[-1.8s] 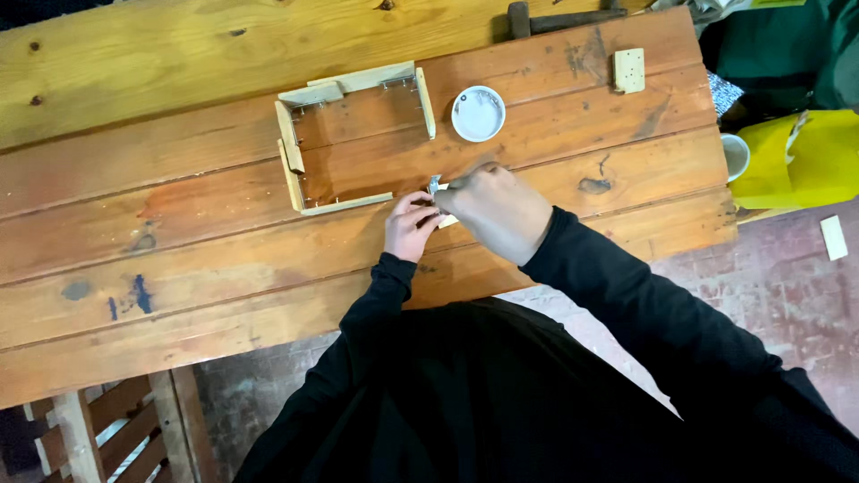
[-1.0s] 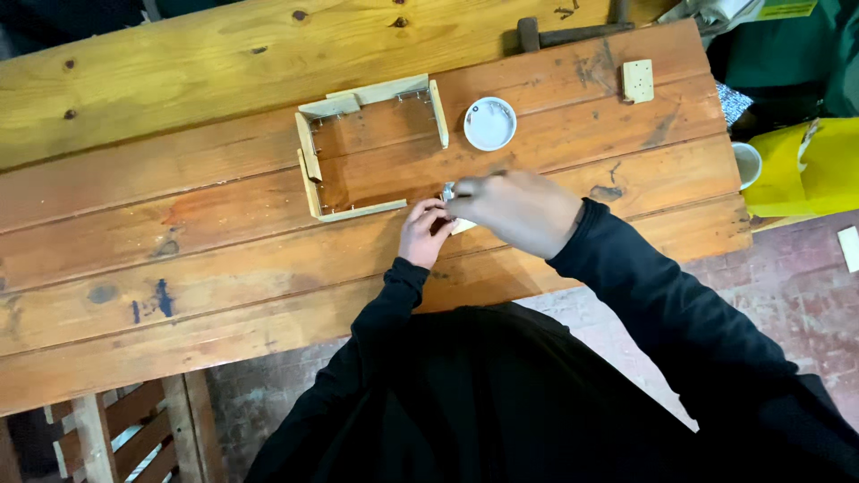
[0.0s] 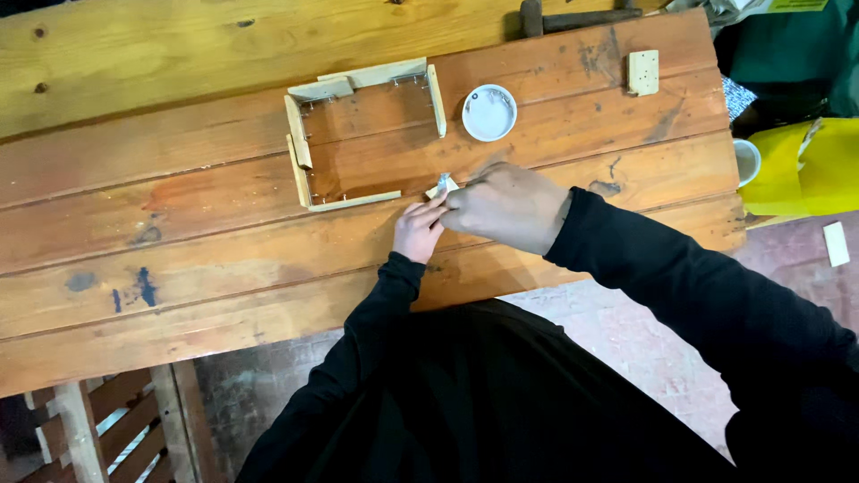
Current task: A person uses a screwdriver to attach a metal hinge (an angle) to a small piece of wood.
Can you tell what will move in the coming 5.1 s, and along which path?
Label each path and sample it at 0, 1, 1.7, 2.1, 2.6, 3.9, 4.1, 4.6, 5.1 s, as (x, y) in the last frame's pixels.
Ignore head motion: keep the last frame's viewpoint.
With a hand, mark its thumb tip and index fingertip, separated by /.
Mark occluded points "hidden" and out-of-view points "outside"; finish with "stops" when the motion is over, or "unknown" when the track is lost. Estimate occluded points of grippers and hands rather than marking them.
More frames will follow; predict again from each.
screwdriver with black and green handle: hidden (489, 185) (650, 234) (632, 199) (608, 203) stops
small wooden block with holes: (442, 193) (449, 206) (460, 200) (461, 198) (460, 199) (457, 199) (457, 197) (455, 200) (454, 205)
left hand: (445, 215)/(450, 209) (454, 217)/(452, 208) (455, 213)/(453, 206) (462, 222)/(435, 177) stops
right hand: (465, 200)/(475, 212) (480, 199)/(471, 209) (577, 210)/(589, 195) (548, 197)/(561, 182) (454, 175)/(448, 173) (476, 105)/(481, 100) (481, 145)/(483, 139) (449, 187)/(448, 186) (442, 190)/(446, 189)

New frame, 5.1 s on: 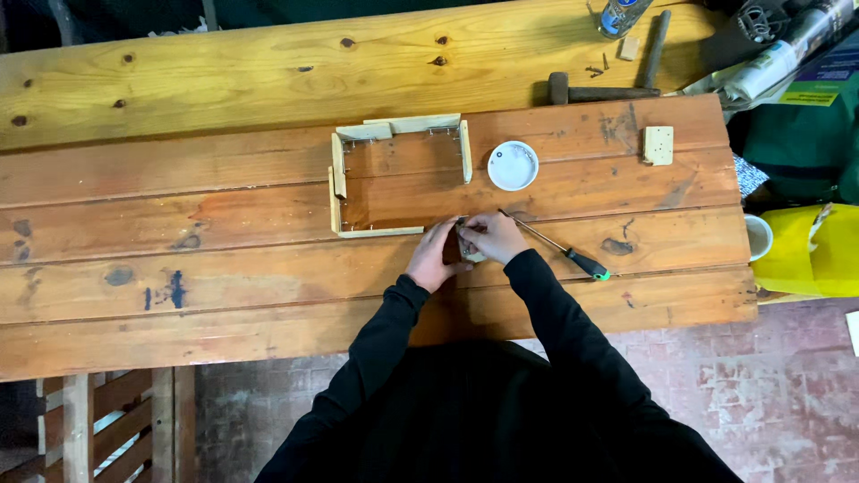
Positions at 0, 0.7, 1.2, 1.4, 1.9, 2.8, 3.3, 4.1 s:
screwdriver with black and green handle: (566, 252) (566, 252) (596, 249) (605, 252) (662, 263) (541, 241) (548, 241) hidden
left hand: (473, 266)/(459, 216) (457, 238)/(459, 229) stops
right hand: (461, 232)/(464, 232) (457, 235)/(462, 232) (556, 274)/(586, 242) (589, 270)/(596, 254) (529, 227)/(551, 215) (496, 224)/(510, 217) (474, 225)/(482, 203) (475, 220)/(472, 211)

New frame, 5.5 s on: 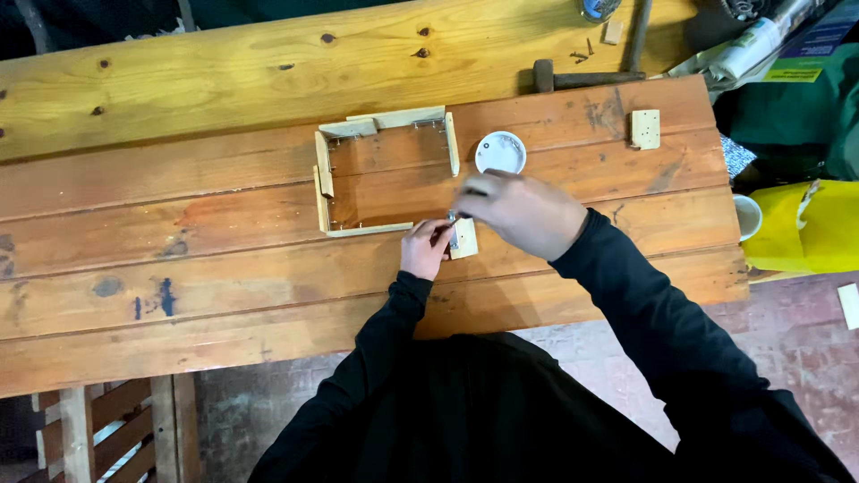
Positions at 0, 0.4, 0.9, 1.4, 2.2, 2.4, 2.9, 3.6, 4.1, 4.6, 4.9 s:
right hand: (475, 216)/(470, 211) (477, 225)/(465, 228) (475, 210)/(486, 212) (470, 209)/(475, 232) (473, 216)/(474, 222) (463, 217)/(475, 222) (460, 203)/(497, 193) (464, 211)/(489, 195) (447, 220)/(488, 209) (457, 202)/(506, 201) (477, 216)/(478, 215)

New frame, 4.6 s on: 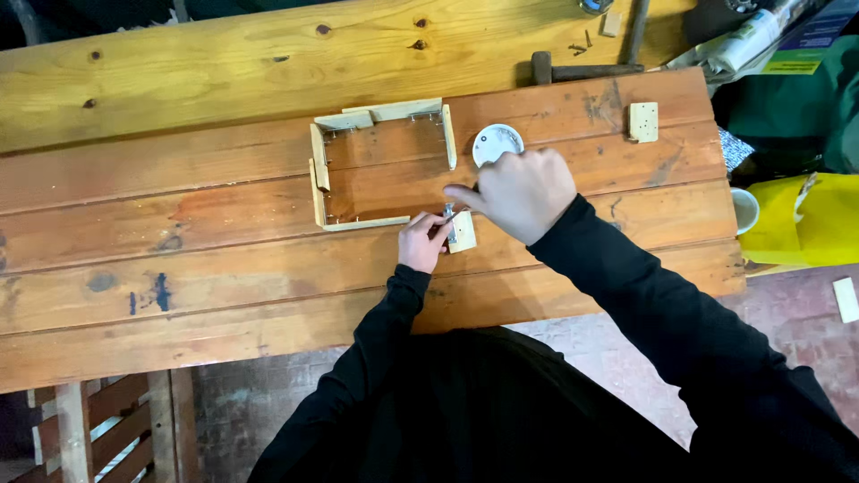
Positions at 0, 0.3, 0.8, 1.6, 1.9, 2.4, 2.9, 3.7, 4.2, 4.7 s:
right hand: (453, 195)/(503, 194) (474, 209)/(475, 207) (482, 199)/(485, 213) (485, 215)/(481, 228) (474, 202)/(480, 208) (495, 217)/(470, 217) (467, 210)/(471, 184) (456, 214)/(476, 198) (439, 199)/(468, 178) (456, 213)/(463, 190)

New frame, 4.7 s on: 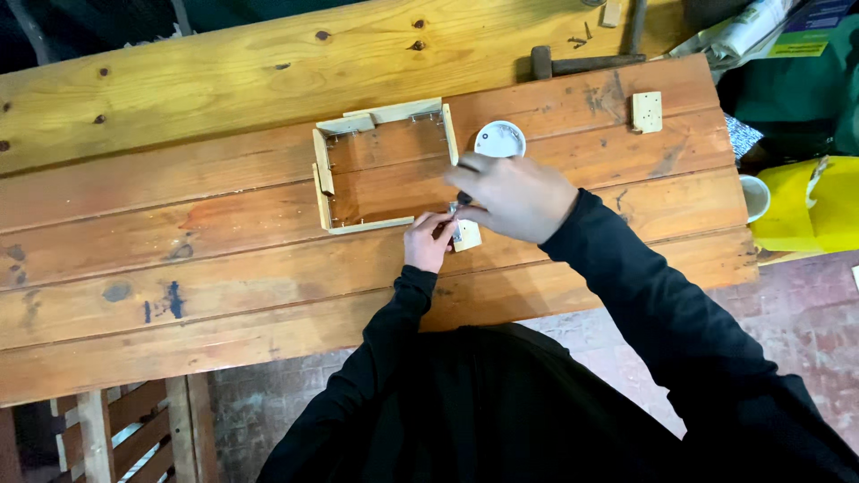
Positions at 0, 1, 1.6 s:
screwdriver with black and green handle: (463, 199) (466, 196) (485, 207)
right hand: (457, 213)/(463, 189) (467, 205)/(464, 194) (478, 219)/(489, 206)

